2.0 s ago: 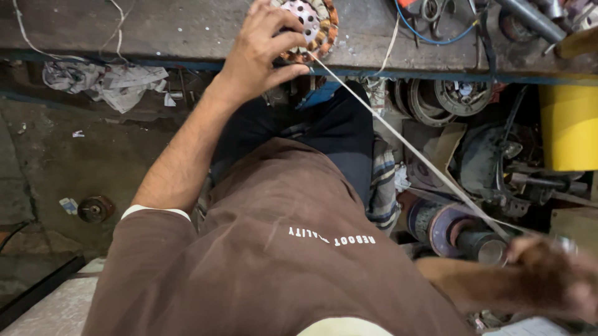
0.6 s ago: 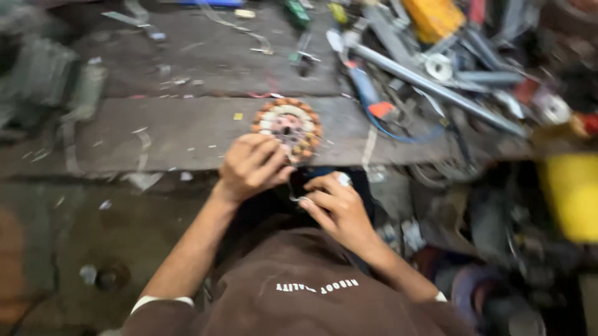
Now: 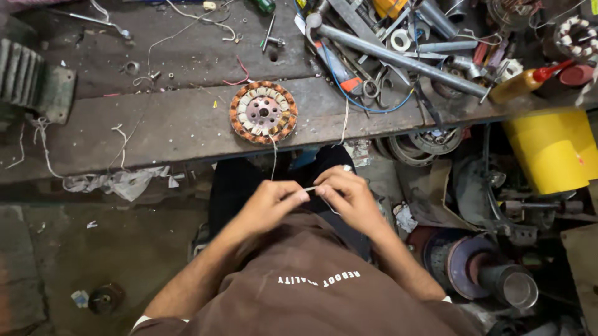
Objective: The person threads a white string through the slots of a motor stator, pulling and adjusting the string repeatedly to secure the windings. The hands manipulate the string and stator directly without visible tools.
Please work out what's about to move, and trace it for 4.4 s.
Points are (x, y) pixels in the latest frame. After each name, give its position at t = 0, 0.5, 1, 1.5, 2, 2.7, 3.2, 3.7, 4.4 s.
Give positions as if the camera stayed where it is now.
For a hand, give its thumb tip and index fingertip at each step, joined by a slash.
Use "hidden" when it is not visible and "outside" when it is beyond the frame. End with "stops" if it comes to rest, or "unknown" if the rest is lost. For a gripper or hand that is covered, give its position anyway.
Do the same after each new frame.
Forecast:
white lacing string: (306, 189) (241, 156) (253, 156) (301, 201) (237, 149) (244, 161) (259, 170) (287, 145) (267, 135)
round copper-wound motor stator: (263, 112) (263, 112) (263, 112) (263, 112) (263, 112) (263, 112) (263, 112) (258, 103) (254, 104)
left hand: (306, 195)/(308, 196) (253, 169)/(273, 172) (138, 156)/(160, 141) (302, 181)/(305, 182) (217, 158)/(216, 166) (250, 197)/(257, 190) (224, 172)/(220, 168) (262, 123)/(260, 119) (254, 131)/(254, 125)
right hand: (321, 188)/(322, 189) (342, 188)/(342, 164) (345, 173)/(342, 173) (314, 170)/(310, 153) (310, 123)/(308, 119) (255, 190)/(247, 182) (314, 167)/(312, 162) (287, 117)/(289, 112) (268, 112)/(269, 106)

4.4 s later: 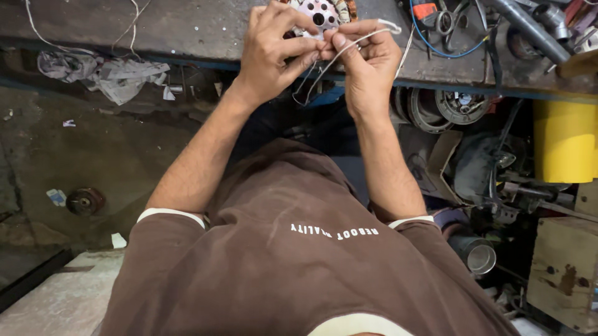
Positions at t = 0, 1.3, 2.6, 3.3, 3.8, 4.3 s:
white lacing string: (329, 65) (313, 92) (323, 58) (312, 65) (308, 73) (309, 75)
round copper-wound motor stator: (319, 20) (318, 23) (311, 33) (308, 32) (310, 28) (312, 27)
left hand: (315, 56)/(318, 46) (312, 52)/(300, 48) (308, 65)/(311, 59) (304, 56)/(301, 51) (305, 44)/(290, 47) (304, 35)/(304, 28)
right hand: (341, 34)/(343, 27) (327, 34)/(329, 29) (333, 15)/(341, 20) (328, 19)/(338, 20) (324, 18)/(327, 10) (321, 20)/(325, 14)

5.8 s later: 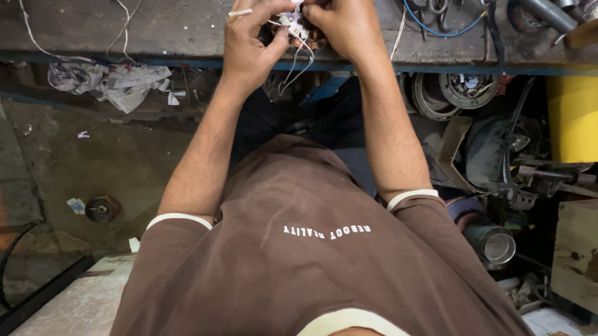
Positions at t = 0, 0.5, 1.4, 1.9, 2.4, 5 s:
white lacing string: (297, 63) (300, 59) (300, 60) (300, 62) (302, 59) (373, 102)
round copper-wound motor stator: (294, 17) (299, 20) (298, 16) (299, 17) (300, 15) (316, 11)
left hand: (284, 29)/(290, 8) (292, 31)/(295, 16) (295, 29)/(292, 2) (296, 30)/outside (295, 32)/outside outside/(337, 1)
right hand: (311, 10)/(316, 4) (308, 16)/(311, 16) (306, 7)/(310, 0) (305, 11)/(310, 10) (303, 21)/(308, 17) (474, 161)/(473, 164)

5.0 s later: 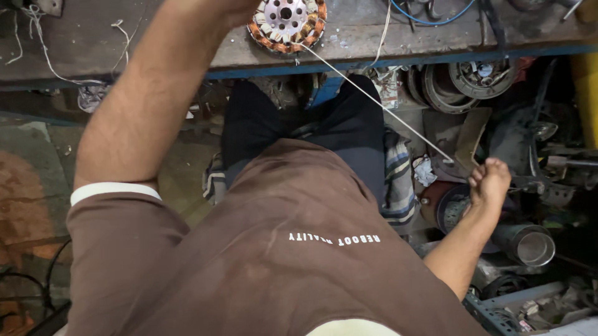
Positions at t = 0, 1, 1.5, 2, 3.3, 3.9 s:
white lacing string: (374, 101) (351, 99) (318, 77) (341, 79) (355, 93) (317, 50)
round copper-wound motor stator: (286, 16) (288, 18) (289, 19) (281, 7) (282, 4) outside
right hand: (487, 152)/(486, 154) (408, 123)/(416, 118) (327, 98)/(332, 104) (387, 126)/(390, 142) (307, 103)/(319, 73) (334, 64)/(334, 71)

